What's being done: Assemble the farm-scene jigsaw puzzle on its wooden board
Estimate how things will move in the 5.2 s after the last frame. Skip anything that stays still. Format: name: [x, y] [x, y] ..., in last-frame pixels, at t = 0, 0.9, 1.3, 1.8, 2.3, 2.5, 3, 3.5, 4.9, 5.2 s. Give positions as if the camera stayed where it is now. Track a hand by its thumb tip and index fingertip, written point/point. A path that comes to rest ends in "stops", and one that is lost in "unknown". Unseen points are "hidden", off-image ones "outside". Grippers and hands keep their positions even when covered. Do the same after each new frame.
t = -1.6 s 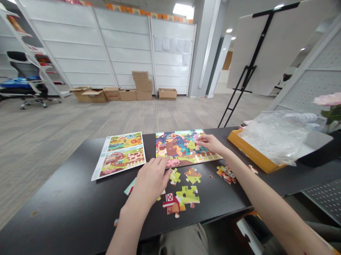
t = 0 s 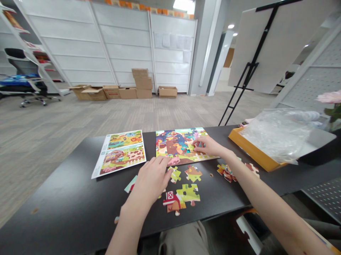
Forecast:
pink pig puzzle piece: hidden hidden hidden hidden [157, 189] [157, 189] [157, 189] [157, 189] [169, 160] [159, 153]
left hand: [170, 169]/[170, 162] [170, 169]/[171, 163] [171, 169]/[171, 164] [171, 169]/[171, 164] [166, 167]/[167, 162] [146, 162]/[148, 156] [142, 180]/[140, 177] [155, 196]/[156, 182] [162, 160]/[168, 152] [155, 158]/[160, 150]
right hand: [194, 149]/[193, 146] [191, 149]/[189, 145] [191, 147]/[188, 143] [193, 143]/[188, 141] [194, 148]/[192, 148] [196, 144]/[194, 144] [200, 140]/[199, 141] [200, 141]/[199, 142] [187, 140]/[192, 141] [190, 138]/[193, 137]

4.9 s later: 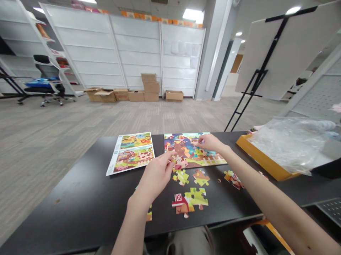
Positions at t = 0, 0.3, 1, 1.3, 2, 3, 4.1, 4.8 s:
pink pig puzzle piece: [180, 162] [171, 155] [171, 158] [173, 157] [200, 142] stops
brown and cream cow puzzle piece: [199, 141] [198, 139] [179, 179] stops
left hand: [172, 162]/[177, 154] [166, 160]/[171, 152] [167, 159]/[170, 154] [170, 160]/[173, 155] [162, 160]/[164, 156] [164, 161]/[166, 159] stops
right hand: [194, 144]/[199, 145] [197, 143]/[201, 142] [185, 163]/[183, 158] [177, 159]/[177, 157] [199, 142]/[202, 141] [199, 142]/[200, 141] [197, 147]/[197, 146] [198, 147]/[198, 147]

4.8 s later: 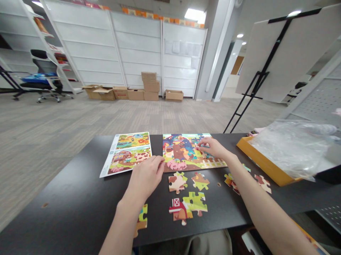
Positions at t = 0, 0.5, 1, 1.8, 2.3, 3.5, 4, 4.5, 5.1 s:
brown and cream cow puzzle piece: [178, 183] [178, 183] [177, 182] [163, 187] [171, 183] [165, 190] stops
farmer puzzle piece: [230, 180] [230, 180] [230, 180] [210, 176] [194, 173] [174, 159] [174, 159] [177, 159] [196, 140]
left hand: [162, 163]/[163, 163] [167, 170]/[169, 169] [174, 189]/[174, 179] [163, 194]/[162, 178] [184, 179]/[184, 165] [168, 167]/[169, 153] [168, 166]/[168, 152] [171, 168]/[172, 156] [167, 170]/[169, 167]
right hand: [198, 148]/[198, 148] [198, 148]/[198, 147] [226, 143]/[224, 143] unknown

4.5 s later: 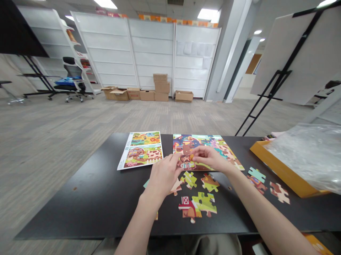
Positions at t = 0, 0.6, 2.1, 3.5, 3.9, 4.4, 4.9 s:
farmer puzzle piece: [187, 159] [207, 141] [202, 151] [199, 152] stops
left hand: [181, 167]/[182, 155] [178, 169]/[179, 165] [180, 169]/[180, 167] stops
right hand: [192, 159]/[191, 156] [210, 140]/[212, 138] [204, 150]/[202, 151] [198, 150]/[200, 148] [200, 151]/[201, 148] [206, 146]/[206, 144] [258, 178]/[258, 180]

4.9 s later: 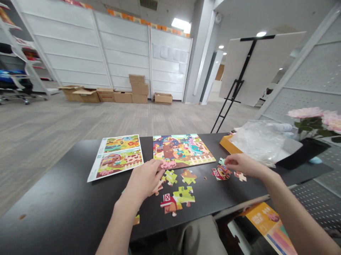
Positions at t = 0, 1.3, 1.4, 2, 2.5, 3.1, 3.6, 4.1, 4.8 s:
red barn window puzzle piece: [223, 171] [157, 158] [157, 161] [160, 157] [160, 150] [156, 141] stops
left hand: [161, 169]/[162, 167] [162, 165]/[155, 152] [160, 167]/[156, 155] [157, 168]/[159, 153] [154, 169]/[155, 149] [148, 166]/[150, 154] [150, 166]/[152, 158] [149, 167]/[152, 160] [149, 168]/[151, 163]
right hand: [225, 166]/[225, 167] [162, 159]/[168, 160] [162, 161]/[168, 163] [164, 161]/[167, 158] [164, 150]/[166, 149] [159, 140]/[161, 139] [160, 141]/[160, 141] [157, 144]/[157, 143] [157, 144]/[156, 142]

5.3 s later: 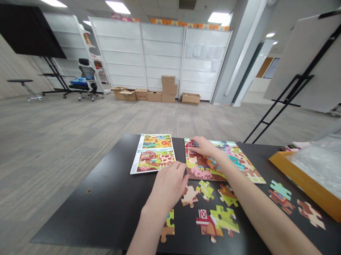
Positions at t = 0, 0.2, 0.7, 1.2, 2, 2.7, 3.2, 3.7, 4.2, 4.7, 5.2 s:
reddish-brown puzzle piece: [281, 201] [281, 201] [281, 201] [281, 201] [281, 201] [281, 201] [281, 201] [281, 201] [281, 201] [282, 201] [272, 208]
left hand: [185, 175]/[187, 170] [185, 175]/[186, 171] [185, 175]/[187, 171] [187, 175]/[188, 171] [193, 181]/[196, 172] [193, 197]/[197, 174] [190, 196]/[196, 173] [189, 191]/[196, 173] [188, 180]/[195, 171] [192, 173]/[197, 165] [195, 176]/[199, 168]
right hand: [189, 148]/[189, 143] [189, 148]/[190, 145] [190, 148]/[188, 145] [189, 147]/[188, 145] [189, 148]/[189, 145] [188, 148]/[188, 144] [191, 148]/[189, 145] [191, 146]/[190, 140] [237, 154]/[233, 146] [289, 199]/[290, 203] [279, 218]/[272, 210]

